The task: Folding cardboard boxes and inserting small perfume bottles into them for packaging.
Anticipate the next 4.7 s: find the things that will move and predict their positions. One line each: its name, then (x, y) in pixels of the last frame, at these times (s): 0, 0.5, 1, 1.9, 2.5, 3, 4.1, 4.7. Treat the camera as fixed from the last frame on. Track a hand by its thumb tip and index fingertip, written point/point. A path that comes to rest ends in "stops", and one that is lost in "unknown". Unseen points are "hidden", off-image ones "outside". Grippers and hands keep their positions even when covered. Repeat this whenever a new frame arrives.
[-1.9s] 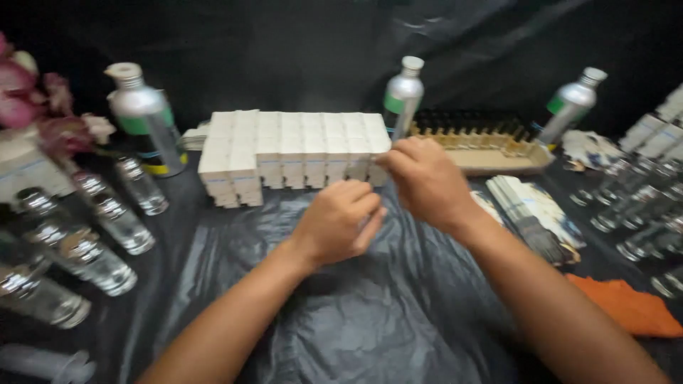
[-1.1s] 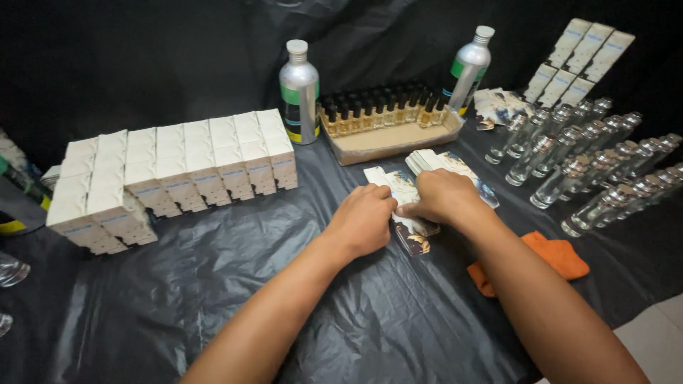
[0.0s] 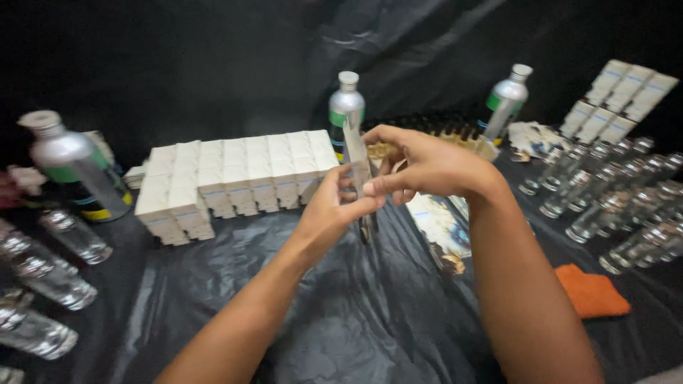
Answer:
printed cardboard perfume box: (360, 179) (291, 192) (261, 206) (254, 212) (242, 208) (241, 208) (259, 206) (261, 190)
left hand: (385, 198)/(352, 165) (330, 217)/(321, 183) (297, 190)/(289, 205) (307, 203)/(293, 212) (296, 192)/(283, 205) (286, 189)/(284, 196) (263, 176)/(181, 155) (296, 190)/(285, 180)
right hand: (364, 191)/(360, 151) (318, 188)/(325, 165) (305, 192)/(314, 188) (298, 185)/(309, 182) (299, 224)/(303, 207) (292, 237)/(289, 209) (310, 197)/(310, 189) (314, 159)/(316, 149)

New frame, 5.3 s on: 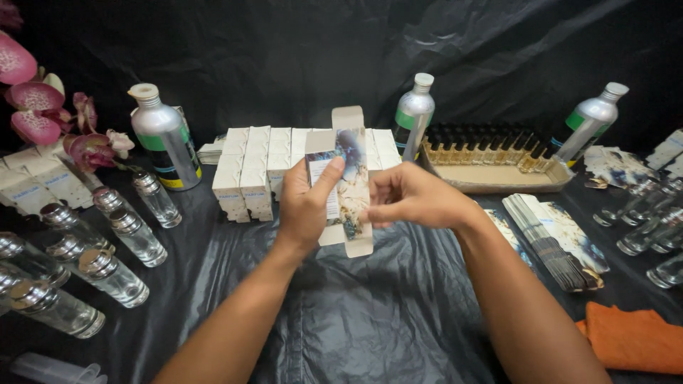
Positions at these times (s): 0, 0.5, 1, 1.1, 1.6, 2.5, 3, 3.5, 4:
printed cardboard perfume box: (340, 183) (348, 190) (356, 197) (351, 192) (355, 198) (345, 195) (359, 201) (372, 205) (380, 220)
left hand: (340, 152)/(340, 175) (348, 164)/(350, 186) (357, 170)/(357, 194) (348, 167)/(351, 190) (353, 171)/(353, 194) (346, 167)/(344, 188) (360, 193)/(367, 178) (379, 208)/(368, 187) (386, 231)/(378, 197)
right hand: (360, 222)/(368, 217) (364, 200)/(371, 202) (370, 179)/(377, 185) (364, 202)/(371, 203) (369, 176)/(374, 183) (360, 224)/(364, 217) (376, 185)/(367, 189) (390, 157)/(381, 160) (385, 153)/(381, 172)

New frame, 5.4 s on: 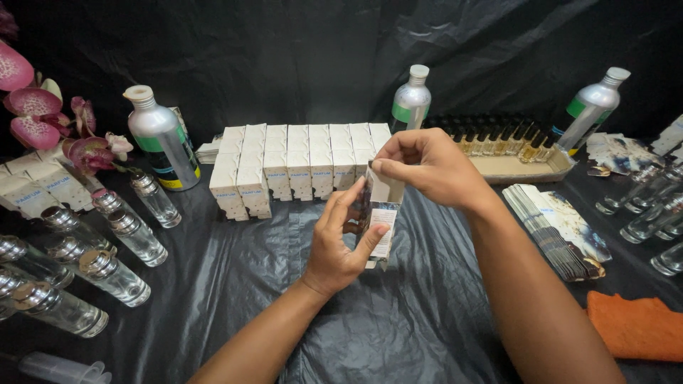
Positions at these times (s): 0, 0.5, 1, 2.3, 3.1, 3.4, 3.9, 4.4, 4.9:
printed cardboard perfume box: (381, 215) (381, 216) (381, 217) (383, 216) (380, 213) (378, 211) (365, 207) (380, 211) (376, 219)
left hand: (383, 225)/(360, 179) (383, 225)/(362, 180) (382, 225)/(361, 180) (386, 228)/(363, 180) (383, 227)/(356, 185) (382, 226)/(356, 185) (371, 214)/(340, 165) (387, 229)/(364, 179) (383, 225)/(377, 194)
right hand: (375, 167)/(372, 165) (371, 168)/(374, 167) (374, 169)/(372, 166) (375, 171)/(374, 169) (384, 175)/(375, 161) (386, 145)/(385, 138) (384, 172)/(373, 156) (379, 191)/(382, 159) (385, 150)/(371, 165)

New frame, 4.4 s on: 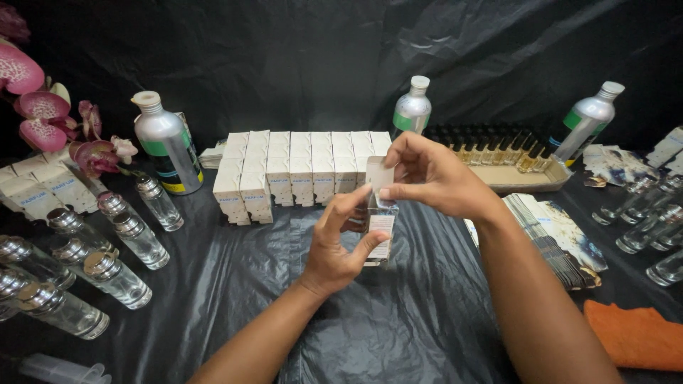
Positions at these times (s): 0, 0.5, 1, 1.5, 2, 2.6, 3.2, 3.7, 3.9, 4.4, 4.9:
printed cardboard perfume box: (380, 217) (376, 223) (373, 228) (373, 229) (364, 214) (425, 226) (446, 212) (456, 202) (457, 202) (438, 210) (357, 222)
small amber perfume bottle with black cap: (526, 160) (526, 160) (526, 160) (526, 160) (526, 160) (526, 160) (526, 160) (527, 161) (529, 164) (520, 107) (361, 192)
left hand: (387, 234)/(365, 185) (383, 229)/(377, 199) (377, 227)/(352, 194) (379, 227)/(357, 188) (359, 207)/(329, 196) (422, 257)/(412, 227) (443, 232)/(440, 196) (453, 221)/(447, 198) (455, 222)/(447, 198) (434, 231)/(428, 208) (357, 235)/(348, 216)
right hand: (380, 196)/(382, 165) (386, 157)/(372, 171) (371, 195)/(371, 191) (368, 203)/(371, 198) (380, 237)/(373, 188) (411, 219)/(408, 171) (529, 149)/(526, 146) (534, 169)/(523, 152) (532, 162)/(523, 155) (524, 96)/(518, 90) (385, 173)/(375, 164)

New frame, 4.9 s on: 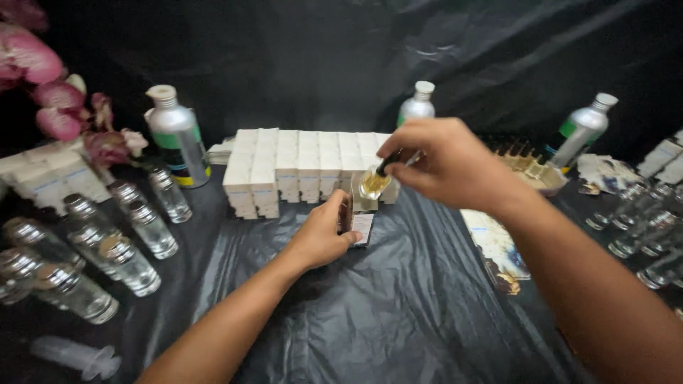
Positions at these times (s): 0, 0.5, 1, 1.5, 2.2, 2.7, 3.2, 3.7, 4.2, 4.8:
printed cardboard perfume box: (361, 219) (349, 228) (351, 227) (349, 220) (350, 223) stops
left hand: (360, 232)/(352, 213) (354, 240)/(346, 209) (352, 241)/(350, 211) (352, 237)/(334, 195) (353, 237)/(362, 207) stops
right hand: (393, 169)/(384, 159) (354, 210)/(354, 201) (357, 216)/(350, 219) (362, 200)/(375, 186) (370, 170)/(366, 172) (344, 183)/(341, 181) (344, 187)/(345, 185) (343, 187)/(344, 187) stops

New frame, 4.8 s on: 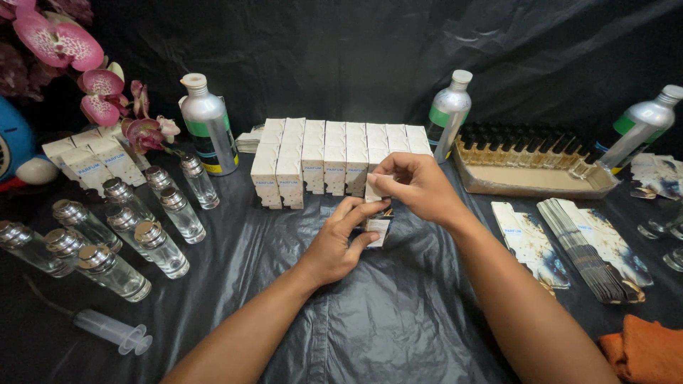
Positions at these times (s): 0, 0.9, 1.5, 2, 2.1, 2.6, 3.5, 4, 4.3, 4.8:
printed cardboard perfume box: (377, 222) (376, 221) (376, 222) (374, 221) (374, 221) (371, 220) (373, 219) (338, 191) (313, 182) (310, 185)
left hand: (378, 232)/(388, 204) (378, 232)/(388, 203) (379, 232)/(389, 202) (374, 228)/(383, 201) (374, 228)/(377, 199) (373, 230)/(359, 201) (377, 233)/(362, 188) (319, 184)/(328, 173) (299, 180)/(300, 166) (300, 183)/(299, 167)
right hand: (370, 179)/(369, 178) (370, 182)/(368, 176) (370, 179)/(369, 177) (380, 191)/(372, 179) (379, 190)/(372, 182) (373, 207)/(373, 200) (379, 226)/(378, 198) (342, 195)/(341, 178) (318, 183)/(315, 170) (318, 190)/(312, 171)

